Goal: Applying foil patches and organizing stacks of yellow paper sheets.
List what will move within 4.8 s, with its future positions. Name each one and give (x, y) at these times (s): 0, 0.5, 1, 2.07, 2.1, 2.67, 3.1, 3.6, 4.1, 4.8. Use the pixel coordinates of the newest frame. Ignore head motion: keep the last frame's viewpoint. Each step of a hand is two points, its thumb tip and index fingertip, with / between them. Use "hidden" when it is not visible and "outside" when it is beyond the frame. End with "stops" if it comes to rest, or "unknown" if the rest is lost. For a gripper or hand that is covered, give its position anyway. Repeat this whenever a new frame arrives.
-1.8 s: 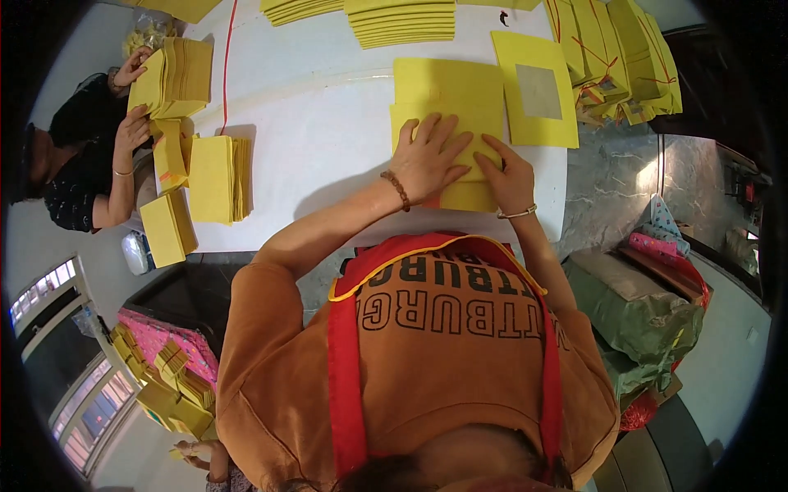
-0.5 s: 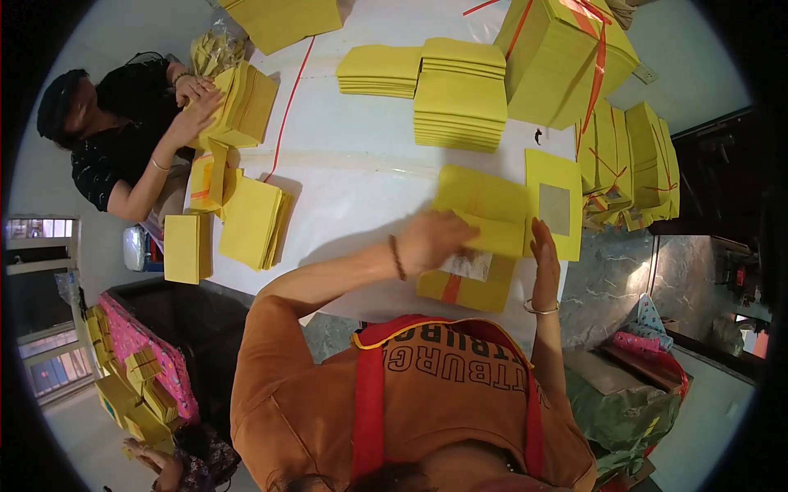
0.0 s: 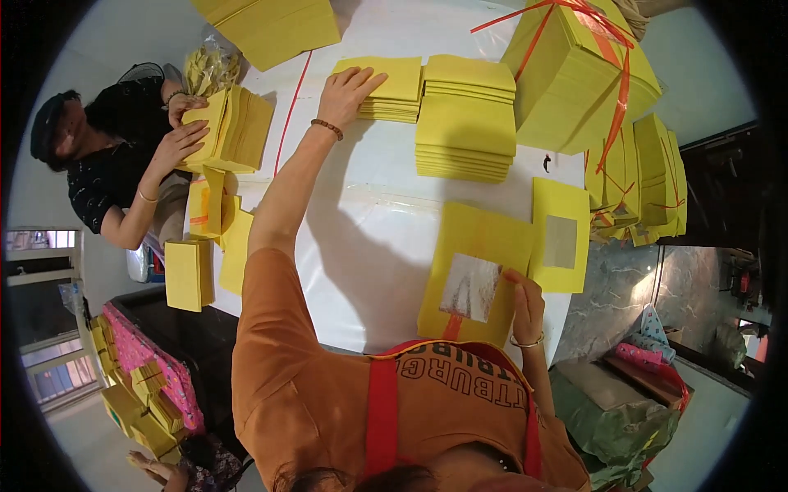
folded yellow paper packet: (382, 76) (389, 87) (388, 86) (385, 82) (385, 83) (376, 97) hidden hidden hidden hidden
folded yellow paper packet with foil patch: (474, 277) (474, 277) (474, 277) (474, 277) (474, 277) (479, 259) (474, 255) (472, 258) (474, 253) (474, 251)
left hand: (359, 90)/(381, 72) (376, 109)/(396, 89) (379, 116)/(395, 82) (374, 111)/(393, 70) (374, 110)/(391, 68) (438, 335)/(463, 318) (435, 329)/(451, 307) (440, 321)/(438, 316) (436, 307)/(434, 307) (436, 302)/(434, 303)
right hand: (518, 289)/(511, 274) (511, 285)/(506, 274) (498, 290)/(499, 276) (494, 289)/(497, 275) (495, 290)/(497, 275) (481, 308)/(483, 296) (494, 295)/(487, 288) (505, 295)/(487, 296) (528, 291)/(491, 296) (526, 294)/(490, 294)

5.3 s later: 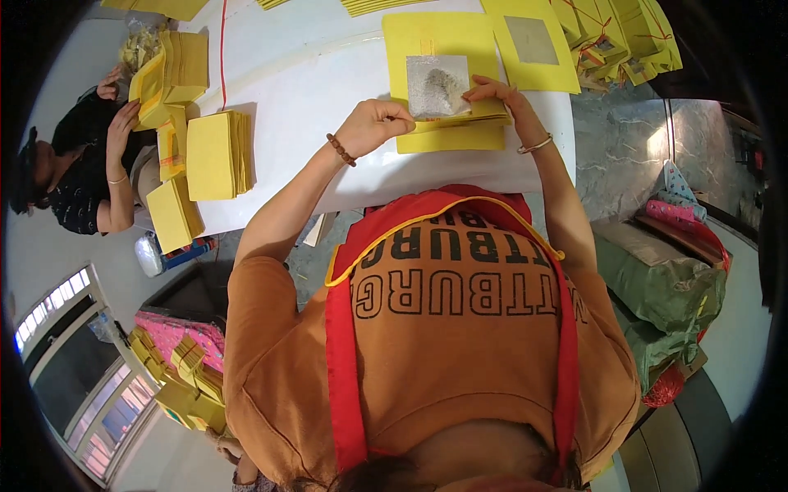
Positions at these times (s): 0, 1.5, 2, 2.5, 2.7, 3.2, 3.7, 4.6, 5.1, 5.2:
folded yellow paper packet with foil patch: (443, 76) (444, 76) (445, 90) (444, 98) (445, 93) stops
left hand: (409, 127)/(409, 131) (400, 109)/(410, 97) (390, 115)/(407, 104) (394, 119)/(393, 115) (396, 99)/(393, 106) (395, 94)/(395, 103) (384, 88)/(380, 86) (455, 116)/(457, 80) (456, 124)/(461, 96) (458, 123)/(463, 96)
right hand: (506, 85)/(471, 99) (485, 116)/(476, 100) (494, 119)/(481, 106) (487, 132)/(484, 122) (482, 110)/(482, 99) (482, 109)/(485, 89) (480, 107)/(484, 92) (460, 118)/(466, 80) (467, 122)/(468, 80) (470, 118)/(466, 77)

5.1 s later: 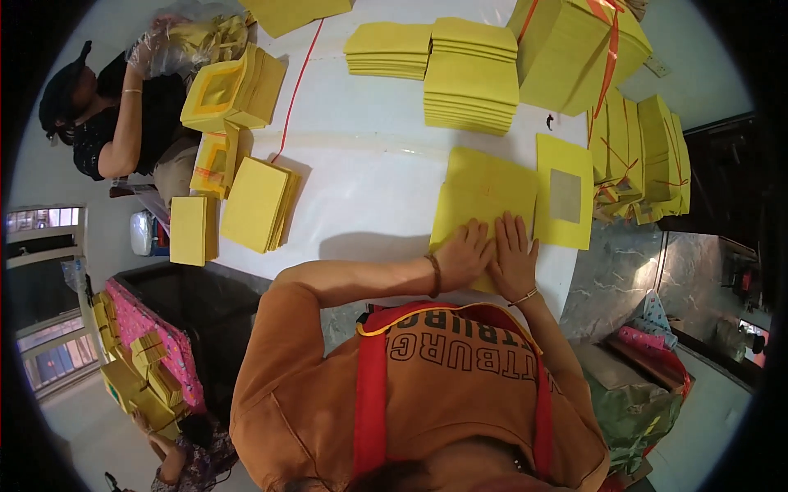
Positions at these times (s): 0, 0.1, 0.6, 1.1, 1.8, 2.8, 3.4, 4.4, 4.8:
folded yellow paper packet with foil patch: (480, 228) (480, 227) (402, 46) (397, 40) (394, 47) (389, 47) (389, 47) (387, 40) (387, 39)
small yellow sheet with silver foil: hidden hidden hidden hidden (269, 79) (269, 79) (295, 101) (330, 132) (330, 132)
left hand: (478, 259)/(491, 237) (480, 258)/(492, 237) (375, 73)/(396, 48) (380, 52)/(403, 33) (398, 74)/(405, 51) (387, 80)/(400, 55) (332, 129)/(333, 99) (353, 60)/(354, 39) (349, 57)/(339, 40)
right hand: (487, 257)/(500, 221) (491, 254)/(499, 218) (539, 204)/(537, 183) (459, 52)/(450, 42) (439, 53)/(434, 44) (412, 67)/(420, 53) (411, 64)/(421, 52) (416, 67)/(412, 48) (419, 58)/(414, 48)

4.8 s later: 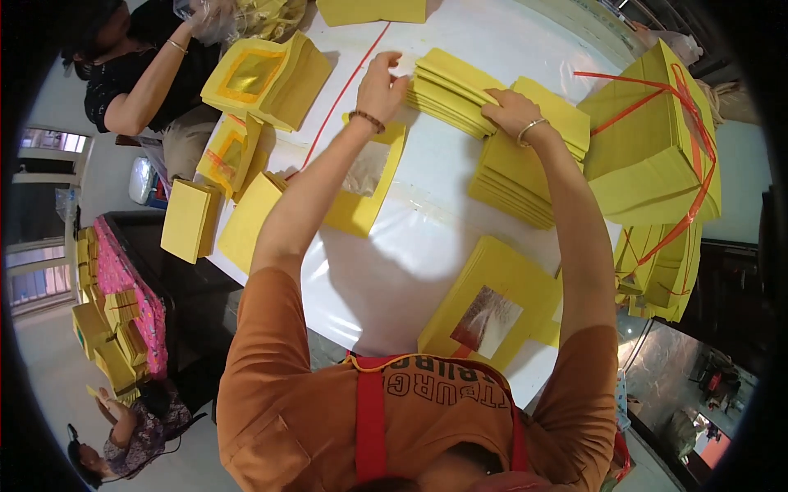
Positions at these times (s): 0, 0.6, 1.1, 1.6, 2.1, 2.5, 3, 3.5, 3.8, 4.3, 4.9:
small yellow sheet with silver foil: (368, 171) (358, 159) (376, 146) stops
large crumpled yellow sheet with silver foil: hidden hidden hidden hidden (353, 39) (384, 210) (376, 225) (392, 261) (398, 272) (449, 298) (449, 312)
torn yellow foil sheet with orange print: hidden hidden hidden hidden (263, 73) (263, 73) (312, 173) (341, 191) (347, 203) (346, 224) (351, 236)
left hand: (412, 83)/(406, 58) (399, 199)/(391, 169) (432, 157)/(430, 120) (444, 162)/(447, 134) (444, 158)/(446, 138) (444, 250)/(447, 228) (386, 271)/(402, 259) (387, 294)/(413, 280) (411, 313)/(416, 305) (346, 281)/(373, 258) (378, 297)/(385, 272)
right hand: (486, 110)/(484, 93) (478, 130)/(481, 89) (476, 128)/(478, 91) (473, 134)/(480, 93) (477, 127)/(480, 96) (473, 123)/(481, 89) (474, 130)/(483, 90) (410, 212)/(417, 180) (414, 231)/(407, 214) (452, 256)/(424, 207) (460, 274)/(444, 248)

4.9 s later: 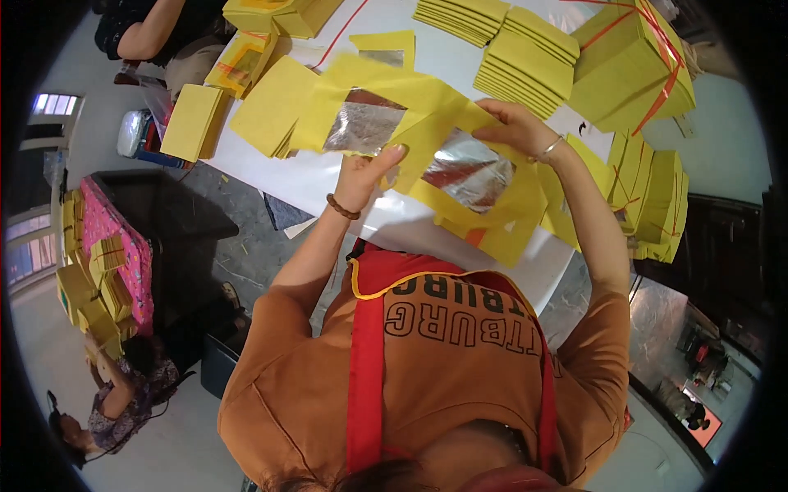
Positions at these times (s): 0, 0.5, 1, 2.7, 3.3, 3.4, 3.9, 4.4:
large crumpled yellow sheet with silver foil: (470, 170) (434, 169) (477, 191) (467, 223) (482, 238) (484, 229) (479, 214) (484, 182)
torn yellow foil sheet with orange print: (364, 121) (326, 135) (380, 220) (447, 200) (426, 221) (407, 222) (417, 222) (401, 221)
left hand: (402, 150)/(405, 133) (380, 146)/(387, 123) (390, 196)/(390, 189) (445, 166)/(449, 143) (449, 202)/(447, 186) (452, 187)/(447, 177) (445, 167)/(439, 173) (431, 137)/(428, 142)
right hand: (476, 135)/(460, 114) (452, 150)/(449, 86) (457, 145)/(465, 85) (475, 185)/(462, 166) (490, 205)/(469, 184) (488, 189)/(468, 160) (479, 177)/(459, 148) (505, 158)/(496, 127)

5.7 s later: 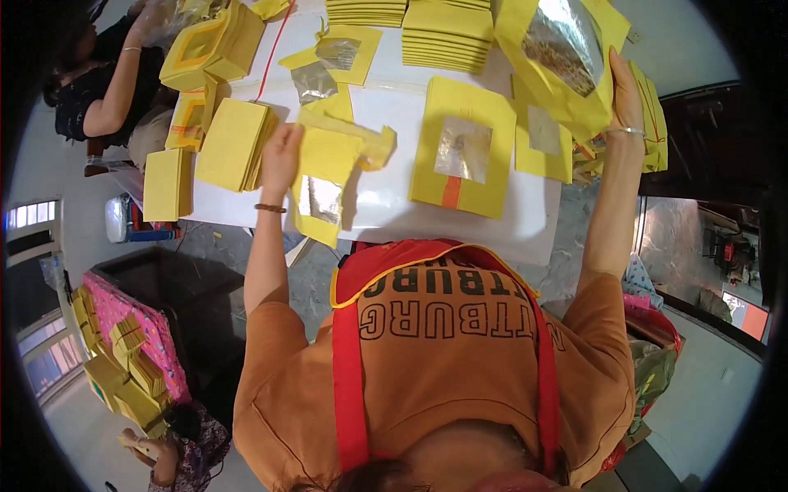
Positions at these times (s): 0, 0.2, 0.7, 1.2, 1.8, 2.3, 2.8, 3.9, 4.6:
large crumpled yellow sheet with silver foil: (564, 49) (548, 59) (365, 128) (340, 155) stops
torn yellow foil sheet with orange print: (326, 178) (327, 189) (316, 219) (316, 219) hidden hidden hidden hidden hidden
left hand: (298, 130)/(301, 132) (308, 145)/(306, 147) (284, 138)/(321, 120) (312, 184)/(292, 151) (342, 18)/(338, 0) (352, 10)/outside (343, 21)/(346, 5) (340, 19)/(345, 5) (340, 9)/(338, 1)
right hand: (614, 52)/(599, 41) (587, 62)/(566, 51) (409, 105)/(402, 110) (418, 84)/(420, 64) (396, 8)/outside (400, 22)/outside (414, 2)/(390, 8) (400, 2)/outside (399, 9)/outside

